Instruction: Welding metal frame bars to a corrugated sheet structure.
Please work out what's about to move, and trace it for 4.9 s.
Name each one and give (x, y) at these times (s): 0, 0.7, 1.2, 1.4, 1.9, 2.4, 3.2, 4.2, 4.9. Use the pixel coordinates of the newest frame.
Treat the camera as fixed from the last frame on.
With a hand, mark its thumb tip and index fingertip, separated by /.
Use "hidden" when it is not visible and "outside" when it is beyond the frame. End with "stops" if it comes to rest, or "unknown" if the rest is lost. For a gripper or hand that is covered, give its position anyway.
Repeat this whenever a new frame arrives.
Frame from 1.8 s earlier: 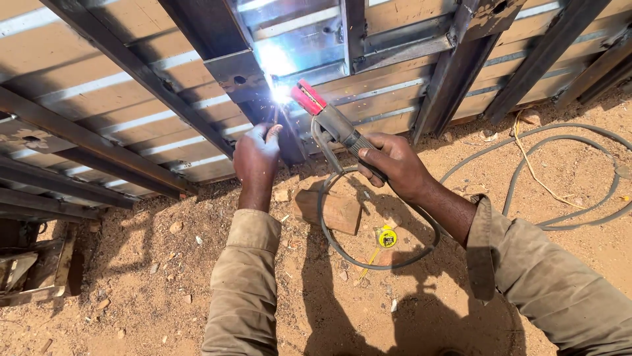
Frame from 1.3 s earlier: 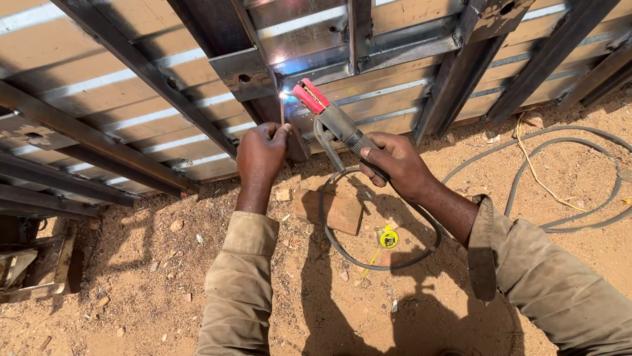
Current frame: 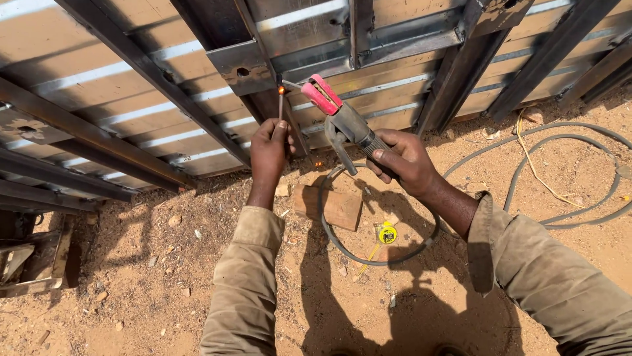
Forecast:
red-tipped welding electrode holder: (348, 121) (349, 154) (322, 175) (322, 171) (312, 159) (311, 160) (309, 158) (311, 154) (311, 153)
short thin metal rod: (281, 106) (269, 104) (267, 109) (265, 106) (280, 127) (276, 127) (276, 124) stops
left hand: (285, 124)/(292, 133) (261, 118)/(258, 118) (256, 123)/(258, 132) (250, 116)/(256, 128) (262, 136)/(267, 153) (257, 136)/(262, 153) (258, 132)/(264, 150) (258, 127)/(265, 145) (258, 127)/(264, 145)
right hand: (376, 152)/(361, 145) (362, 180)/(352, 180) (323, 187)/(304, 182) (330, 181)/(301, 177) (348, 164)/(300, 172) (344, 164)/(301, 170) (340, 163)/(298, 171) (345, 158)/(303, 166) (346, 159)/(306, 166)

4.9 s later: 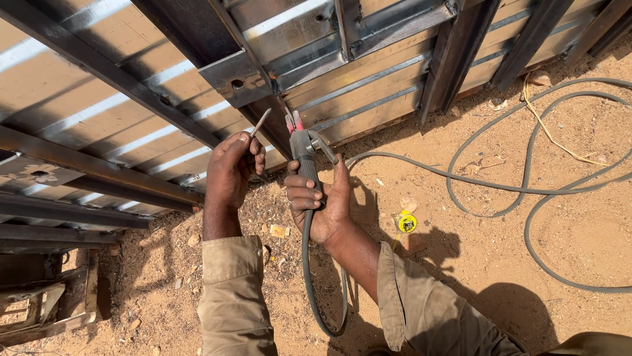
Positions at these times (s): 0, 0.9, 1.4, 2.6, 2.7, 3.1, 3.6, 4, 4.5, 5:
right hand: (339, 153)/(298, 166) (338, 153)/(297, 167) (339, 151)/(296, 166) (342, 153)/(297, 166) (347, 155)/(297, 165) (341, 149)/(288, 159) stops

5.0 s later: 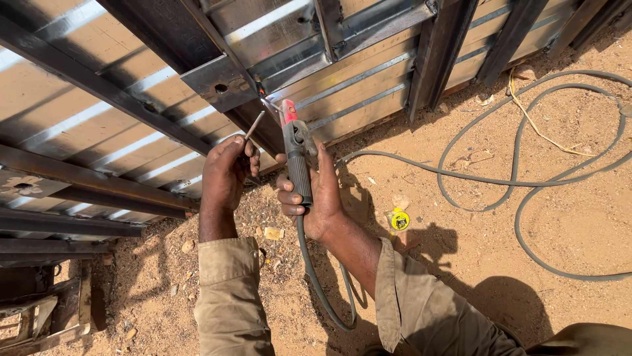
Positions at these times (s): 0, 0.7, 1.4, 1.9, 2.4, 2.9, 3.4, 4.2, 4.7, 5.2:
red-tipped welding electrode holder: (294, 146) (292, 147) (294, 146) (292, 147) (296, 143) (314, 146) (317, 161) (327, 198) (326, 205) (337, 201)
short thin metal rod: (255, 125) (254, 125) (254, 125) (254, 125) (252, 125) (254, 125) (267, 162) hidden hidden hidden
left hand: (238, 138)/(248, 153) (237, 137)/(247, 153) (237, 137)/(246, 153) (237, 139)/(247, 153) (237, 136)/(246, 152) (239, 136)/(249, 152) (264, 171)/(261, 177) (300, 220)/(298, 218) (293, 221)/(279, 226) (292, 214)/(280, 222)
right hand: (327, 145)/(279, 159) (332, 143)/(279, 155) (328, 143)/(279, 158) (330, 141)/(277, 155) (336, 137)/(282, 152) (342, 145)/(293, 154) (327, 165)/(307, 177) (323, 218)/(339, 215) (325, 228)/(339, 221) (335, 198)/(335, 212)

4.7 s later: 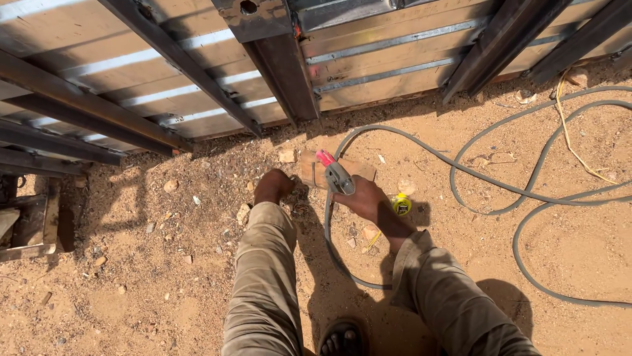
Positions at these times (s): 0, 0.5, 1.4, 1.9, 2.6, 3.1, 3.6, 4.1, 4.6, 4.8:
red-tipped welding electrode holder: (337, 175) (350, 173) (327, 84) (329, 85) (328, 82) (331, 80) (348, 84) (341, 96) (350, 83) (347, 81)
left hand: (296, 184)/(280, 186) (297, 177)/(281, 182) (294, 182)/(289, 187) (296, 182)/(292, 184) (296, 181)/(292, 186) (297, 181)/(292, 187) (296, 182)/(292, 186) (303, 175)/(301, 178) (344, 100)/(350, 95) (342, 100)/(346, 94)
right hand: (332, 199)/(346, 194) (349, 170)/(345, 184) (302, 119)/(312, 118) (303, 121)/(314, 120) (302, 117)/(312, 118) (306, 114)/(313, 116) (314, 119)/(322, 118) (318, 137)/(354, 98) (365, 112)/(372, 79) (364, 107)/(370, 73)

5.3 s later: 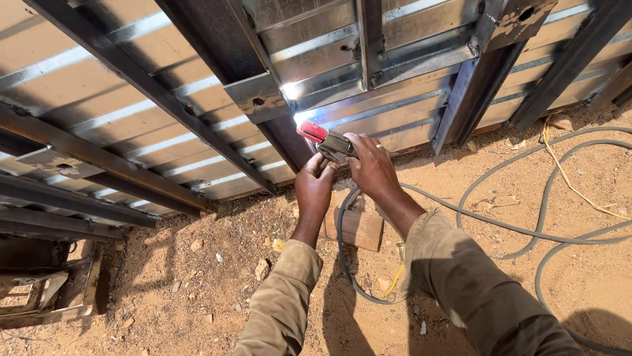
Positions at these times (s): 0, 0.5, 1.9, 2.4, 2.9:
red-tipped welding electrode holder: (331, 142) (330, 142) (331, 140) (363, 175) (407, 192)
left hand: (334, 164)/(328, 150) (335, 165)/(324, 149) (326, 166)/(319, 154) (356, 185)/(367, 199) (307, 241)/(298, 256)
right hand: (348, 162)/(348, 135) (348, 158)/(350, 135) (342, 160)/(350, 142) (363, 203)/(371, 176) (427, 218)/(429, 197)

